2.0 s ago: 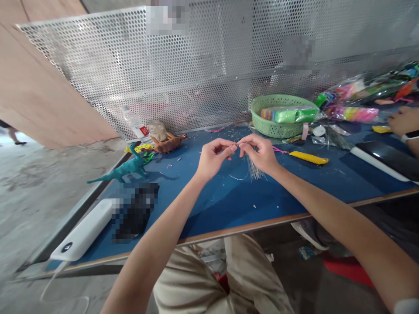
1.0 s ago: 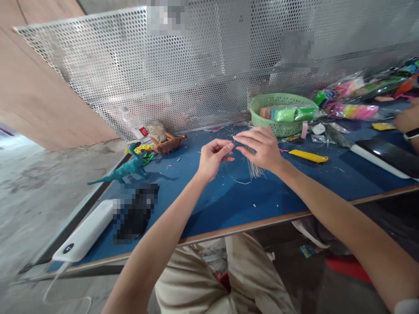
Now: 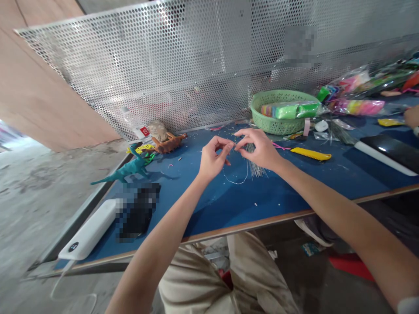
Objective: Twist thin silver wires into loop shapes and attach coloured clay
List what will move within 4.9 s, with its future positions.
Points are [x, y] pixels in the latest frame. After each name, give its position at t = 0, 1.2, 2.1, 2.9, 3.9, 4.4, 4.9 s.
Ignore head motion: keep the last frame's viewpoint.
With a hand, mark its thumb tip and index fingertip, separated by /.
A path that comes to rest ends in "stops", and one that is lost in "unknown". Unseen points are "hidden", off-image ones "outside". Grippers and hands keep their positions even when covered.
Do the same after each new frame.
thin silver wire: [238, 183] [245, 189] [239, 189] [234, 188] [239, 193] [240, 191] [242, 189]
right hand: [240, 149]/[234, 136] [237, 149]/[235, 146] [240, 138]/[241, 147] [236, 150]/[235, 155] [236, 146]/[238, 149] [237, 144]/[238, 146] [240, 146]/[232, 146]

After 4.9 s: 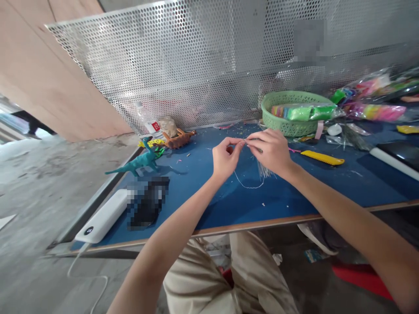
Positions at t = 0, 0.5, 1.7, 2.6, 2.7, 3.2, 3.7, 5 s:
left hand: [244, 143]/[243, 144] [247, 146]/[243, 146] [243, 140]/[241, 145] [247, 141]/[244, 146] [247, 141]/[243, 147] [244, 139]/[241, 144] [242, 139]/[242, 152] [243, 142]/[242, 154]
right hand: [251, 145]/[243, 144] [247, 147]/[245, 148] [244, 151]/[244, 149] [251, 140]/[249, 146] [251, 142]/[250, 148] [247, 145]/[247, 136] [248, 145]/[242, 144] [249, 147]/[248, 146]

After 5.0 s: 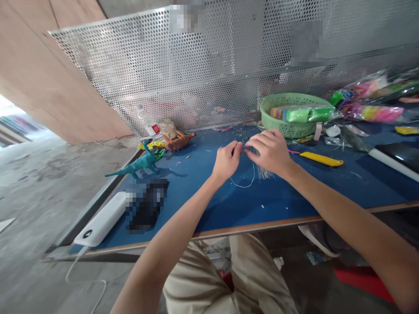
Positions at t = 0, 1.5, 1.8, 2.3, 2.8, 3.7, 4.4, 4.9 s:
thin silver wire: [243, 186] [245, 184] [245, 182] [246, 180] [246, 177] [252, 174] [255, 172] [253, 170]
left hand: [242, 144]/[241, 156] [242, 143]/[242, 152] [243, 147]/[244, 153] [242, 145]/[242, 153] [244, 145]/[245, 151] [245, 144]/[246, 153] [253, 162]/[247, 160] [249, 157]/[246, 158]
right hand: [247, 149]/[247, 148] [249, 145]/[249, 151] [250, 152]/[251, 158] [251, 148]/[251, 156] [248, 144]/[247, 148] [252, 144]/[249, 147] [255, 151]/[250, 152] [255, 151]/[252, 153]

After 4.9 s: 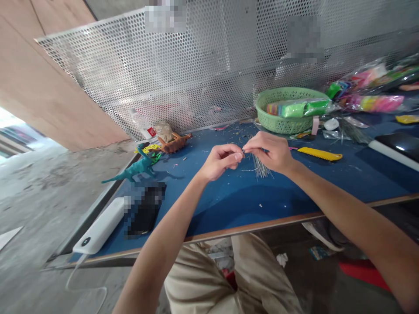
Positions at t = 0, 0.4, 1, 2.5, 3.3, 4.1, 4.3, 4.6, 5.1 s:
thin silver wire: [247, 170] [246, 164] [243, 167] [240, 186] [246, 183] [245, 172] [243, 157] [244, 155] [249, 173]
left hand: [242, 157]/[241, 158] [244, 153]/[243, 155] [241, 148]/[241, 153] [240, 151]/[239, 148] [239, 163]/[244, 167] [240, 160]/[234, 163] [237, 149]/[234, 151] [239, 143]/[238, 150] [241, 159]/[246, 165]
right hand: [248, 151]/[245, 153] [248, 146]/[245, 148] [247, 143]/[243, 146] [242, 146]/[242, 148] [242, 158]/[241, 160] [240, 156]/[240, 157] [244, 144]/[243, 146] [244, 142]/[245, 144] [243, 152]/[244, 153]

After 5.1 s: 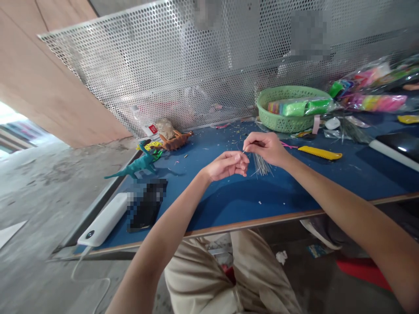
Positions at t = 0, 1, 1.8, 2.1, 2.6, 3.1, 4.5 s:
thin silver wire: [249, 170] [248, 162] [245, 162] [244, 159] [242, 152] [245, 156] [246, 149]
left hand: [241, 156]/[246, 163] [246, 153]/[246, 158] [245, 162]/[239, 163] [242, 158]/[239, 159] [238, 150]/[235, 151] [241, 147]/[244, 149] [242, 149]/[240, 152]
right hand: [244, 149]/[244, 151] [246, 148]/[246, 149] [245, 154]/[245, 157] [245, 154]/[246, 159] [243, 149]/[244, 152] [248, 141]/[249, 142] [249, 141]/[248, 143]

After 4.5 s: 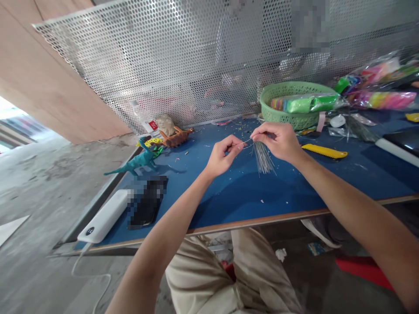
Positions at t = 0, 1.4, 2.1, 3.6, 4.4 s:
thin silver wire: [249, 146] [247, 157] [245, 159] [247, 170] [250, 170]
right hand: [252, 137]/[251, 140] [247, 146]/[247, 149] [247, 138]/[246, 142] [248, 138]/[243, 141] [249, 135]/[251, 136]

